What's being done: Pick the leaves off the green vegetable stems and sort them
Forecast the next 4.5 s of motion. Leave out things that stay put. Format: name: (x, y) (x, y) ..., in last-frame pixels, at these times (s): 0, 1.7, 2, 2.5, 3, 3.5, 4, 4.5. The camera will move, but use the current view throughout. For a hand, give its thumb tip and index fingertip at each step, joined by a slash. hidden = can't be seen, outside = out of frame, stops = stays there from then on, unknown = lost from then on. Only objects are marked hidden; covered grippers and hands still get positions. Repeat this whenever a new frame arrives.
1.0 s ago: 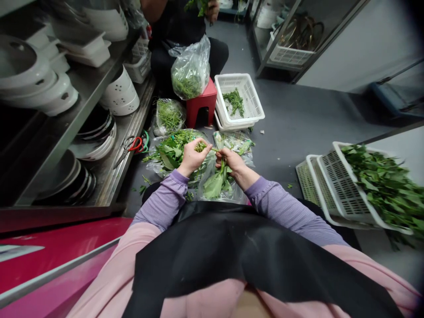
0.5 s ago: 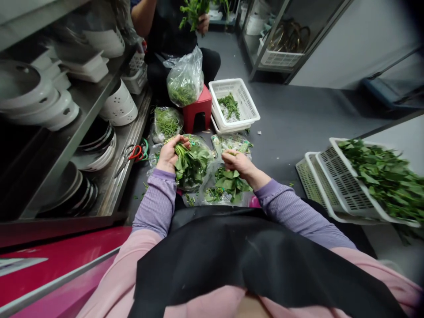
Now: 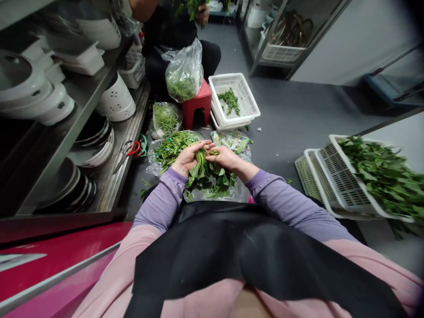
bunch of leafy green stems: (199, 168) (209, 172) (192, 149) (186, 155) (199, 164) (195, 163) (198, 161) (196, 158)
bunch of picked green leaves: (221, 177) hidden (229, 176) (228, 176) (222, 177) (230, 171) (230, 177) (226, 175)
left hand: (206, 143)/(210, 142) (218, 160)/(218, 161) (198, 138)/(198, 138) (174, 124)/(181, 121) (205, 148)/(214, 135) (205, 146)/(206, 144) (214, 148)/(215, 146) (211, 148)/(206, 149)

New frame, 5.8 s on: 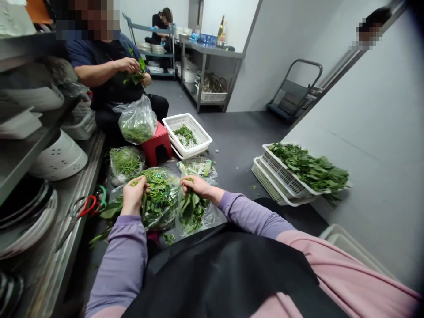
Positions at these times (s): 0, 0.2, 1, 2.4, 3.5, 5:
bunch of leafy green stems: (147, 196) (162, 201) (165, 209) (166, 208) (168, 207) (166, 202)
bunch of picked green leaves: (192, 207) (196, 207) (189, 214) (191, 208) (190, 213) (197, 218)
left hand: (148, 177)/(145, 175) (155, 175)/(160, 177) (170, 192)/(178, 182) (174, 192)/(173, 190) (174, 187)/(174, 189) (170, 184)/(167, 186)
right hand: (180, 181)/(181, 185) (177, 194)/(178, 193) (172, 199)/(175, 195) (178, 191)/(180, 190) (180, 199)/(182, 204) (182, 199)/(181, 204)

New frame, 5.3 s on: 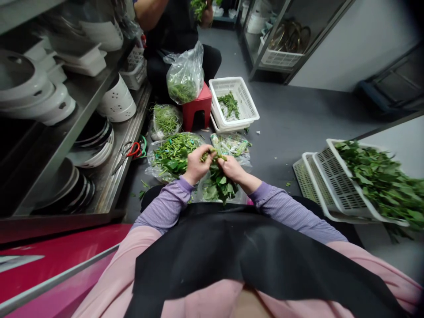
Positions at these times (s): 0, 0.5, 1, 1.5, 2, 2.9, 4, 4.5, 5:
bunch of leafy green stems: (205, 161) (183, 157) (191, 161) (200, 166) (201, 167) (206, 165) (192, 177) (189, 169) (176, 155)
bunch of picked green leaves: (223, 182) (232, 179) (226, 184) (217, 179) (221, 176) (228, 178) (224, 177) (219, 179) (227, 171)
left hand: (216, 153)/(213, 151) (180, 135)/(179, 135) (184, 129)/(187, 140) (202, 137)/(205, 143) (209, 147)/(206, 146) (219, 151)/(216, 152) (207, 146)/(210, 148) (198, 139)/(198, 141) (179, 132)/(178, 134)
right hand: (218, 161)/(218, 166) (227, 159)/(229, 161) (214, 168)/(212, 167) (203, 159)/(205, 157) (216, 154)/(214, 153) (218, 161)/(217, 160) (211, 158)/(211, 161) (211, 157)/(211, 162) (226, 148)/(226, 151)

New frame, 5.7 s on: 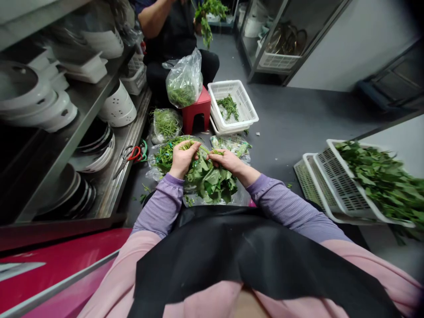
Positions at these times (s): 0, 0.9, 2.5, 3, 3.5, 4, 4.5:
bunch of leafy green stems: (195, 163) (199, 170) hidden (234, 150) (249, 156) (233, 176) (213, 178)
bunch of picked green leaves: (217, 180) (216, 181) outside (412, 188) hidden hidden hidden
right hand: (208, 156)/(206, 160) (203, 159)/(204, 160) outside (374, 182)/(378, 180) (361, 151)/(358, 151) (239, 165)/(236, 158) (233, 164)/(229, 165)

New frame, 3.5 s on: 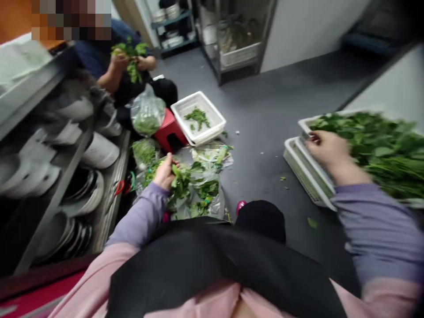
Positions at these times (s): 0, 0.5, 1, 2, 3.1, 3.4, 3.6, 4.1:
bunch of leafy green stems: (180, 179) (156, 207) (140, 213) (132, 208) (130, 202) (126, 199) (132, 195) (133, 206)
small bunch of picked green leaves: hidden hidden (159, 207) (169, 193) (161, 208) (179, 198) (175, 201) (149, 212)
left hand: (169, 152)/(173, 162) (151, 182)/(154, 186) (140, 198)/(147, 192) (129, 189)/(132, 189) (131, 190)/(134, 191) (117, 181)/(121, 183) (120, 180)/(124, 179) (124, 183)/(127, 180)
right hand: (303, 139)/(303, 138) (163, 194)/(163, 187) (152, 197)/(154, 197) (167, 181)/(171, 178) (152, 186)/(156, 190) (169, 176)/(173, 180) (162, 184)/(167, 182) (131, 204)/(139, 201)

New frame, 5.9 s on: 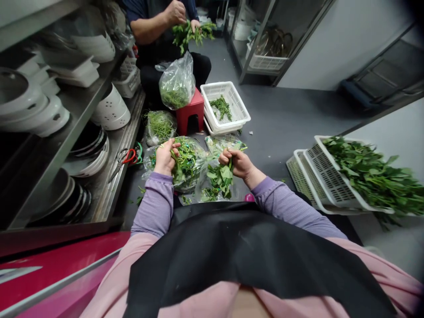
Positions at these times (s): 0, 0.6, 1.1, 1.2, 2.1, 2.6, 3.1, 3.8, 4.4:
bunch of leafy green stems: (179, 163) (195, 170) (200, 173) (200, 175) (197, 175) (184, 165) (184, 166) (187, 164) (179, 159)
small bunch of picked green leaves: (222, 177) (224, 170) (217, 182) (217, 182) (218, 184) (226, 178) (220, 169) (213, 176) (225, 172)
left hand: (173, 136)/(176, 138) (184, 143)/(190, 147) (197, 143)/(197, 153) (202, 146)/(200, 154) (211, 155)/(208, 156) (181, 140)/(179, 144) (183, 141)/(179, 146) (196, 149)/(193, 153) (182, 144)/(177, 137)
right hand: (228, 148)/(232, 156) (225, 151)/(224, 158) (201, 165)/(206, 167) (204, 164)/(208, 166) (212, 164)/(212, 167) (218, 156)/(219, 160) (217, 155)/(217, 157) (200, 162)/(203, 160) (212, 159)/(215, 160)

